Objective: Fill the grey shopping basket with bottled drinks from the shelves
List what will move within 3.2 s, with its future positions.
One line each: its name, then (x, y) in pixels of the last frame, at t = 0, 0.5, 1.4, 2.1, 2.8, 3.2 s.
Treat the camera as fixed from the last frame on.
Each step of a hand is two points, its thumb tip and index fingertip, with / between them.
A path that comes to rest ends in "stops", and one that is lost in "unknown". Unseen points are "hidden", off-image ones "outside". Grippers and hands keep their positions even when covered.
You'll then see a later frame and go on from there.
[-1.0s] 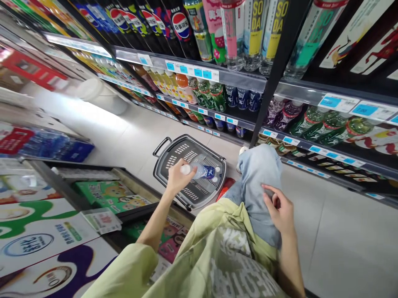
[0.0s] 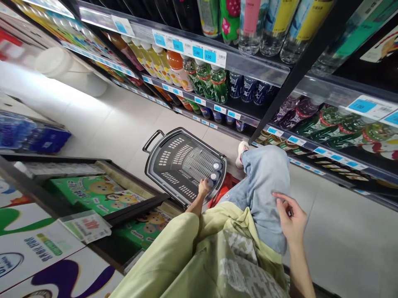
left hand: (209, 187)/(209, 184) (212, 185)/(211, 182) (213, 172)/(210, 171) (241, 99)/(243, 84) (225, 77)/(222, 78) (219, 85)/(220, 78)

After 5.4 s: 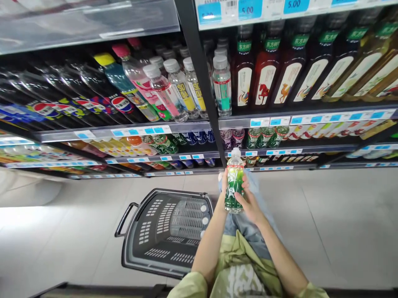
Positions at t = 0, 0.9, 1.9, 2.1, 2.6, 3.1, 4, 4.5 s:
green-label drink bottle: (234, 182) (244, 177) (244, 181) (240, 183) (238, 183) (237, 188) (220, 195) (198, 230)
right hand: (234, 192)/(231, 185) (236, 200)/(244, 184) (258, 198)/(240, 200) (256, 198)/(236, 202) (251, 198)/(237, 207) (230, 219)/(238, 206) (234, 227)/(230, 204) (216, 251)/(213, 226)

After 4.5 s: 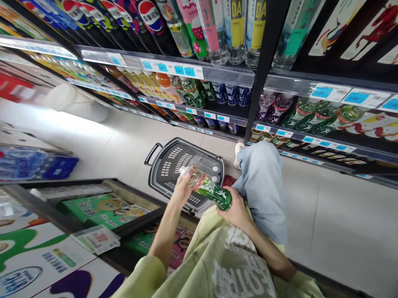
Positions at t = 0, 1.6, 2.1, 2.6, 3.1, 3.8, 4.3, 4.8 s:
green-label drink bottle: (192, 93) (192, 93) (192, 93) (192, 93) (191, 95) (198, 97) (235, 130) (289, 186)
right hand: (218, 208)/(221, 188) (215, 204)/(211, 203) (214, 203)/(209, 203) (214, 204)/(209, 204) (214, 203)/(209, 203) (214, 205)/(209, 204) (234, 185)/(234, 173) unknown

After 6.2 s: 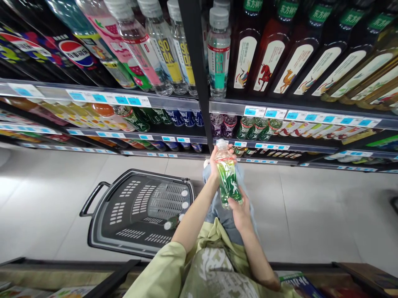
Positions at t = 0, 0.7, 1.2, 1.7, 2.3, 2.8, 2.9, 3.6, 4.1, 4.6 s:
green-label drink bottle: (228, 175) (237, 171) (237, 171) (237, 171) (238, 174) (239, 180) (237, 180) (238, 181) (240, 181) (244, 182)
left hand: (216, 142)/(230, 146) (229, 141)/(234, 143) (228, 142)/(234, 143) (229, 143)/(234, 143) (224, 144)/(229, 144) (228, 145)/(233, 144) (226, 145)/(232, 144) (233, 146)/(239, 146) (235, 147)/(239, 147) (235, 149)/(238, 145)

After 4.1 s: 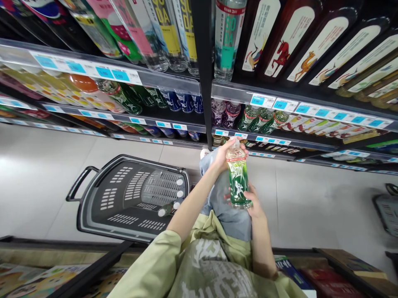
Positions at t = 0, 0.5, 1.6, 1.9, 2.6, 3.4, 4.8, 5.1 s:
green-label drink bottle: (238, 175) (243, 175) (218, 196) (153, 192) (154, 211) hidden (154, 210) (154, 210)
left hand: (237, 139)/(241, 139) (237, 142)/(240, 138) (192, 174)/(191, 175) (143, 184)/(137, 188) (148, 220)/(148, 215) unknown
right hand: (241, 192)/(237, 182) (251, 183)/(233, 188) (242, 189)/(230, 190) (234, 190)/(229, 188) (229, 189)/(227, 188) (225, 182)/(222, 187) (231, 186)/(225, 187) (231, 185)/(224, 187)

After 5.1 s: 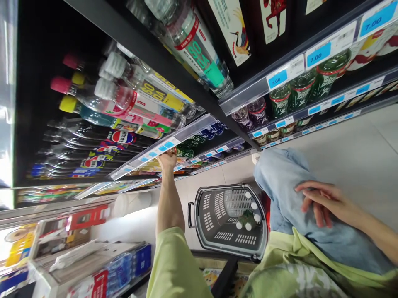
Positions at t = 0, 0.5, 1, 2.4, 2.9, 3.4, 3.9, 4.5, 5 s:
green-label drink bottle: (177, 153) (179, 158) (188, 167) (279, 162) (279, 161) (276, 158) (279, 159) (275, 163) (282, 160)
left hand: (174, 155)/(170, 151) (175, 158)/(169, 155) (190, 164)/(185, 164) (264, 142)/(283, 129) (255, 138)/(279, 126) (252, 137)/(272, 132) (252, 139)/(270, 128) (246, 142)/(260, 132) (246, 141)/(256, 137)
right hand: (303, 192)/(295, 192) (302, 191)/(293, 191) (285, 200)/(282, 194) (283, 185)/(275, 175) unknown

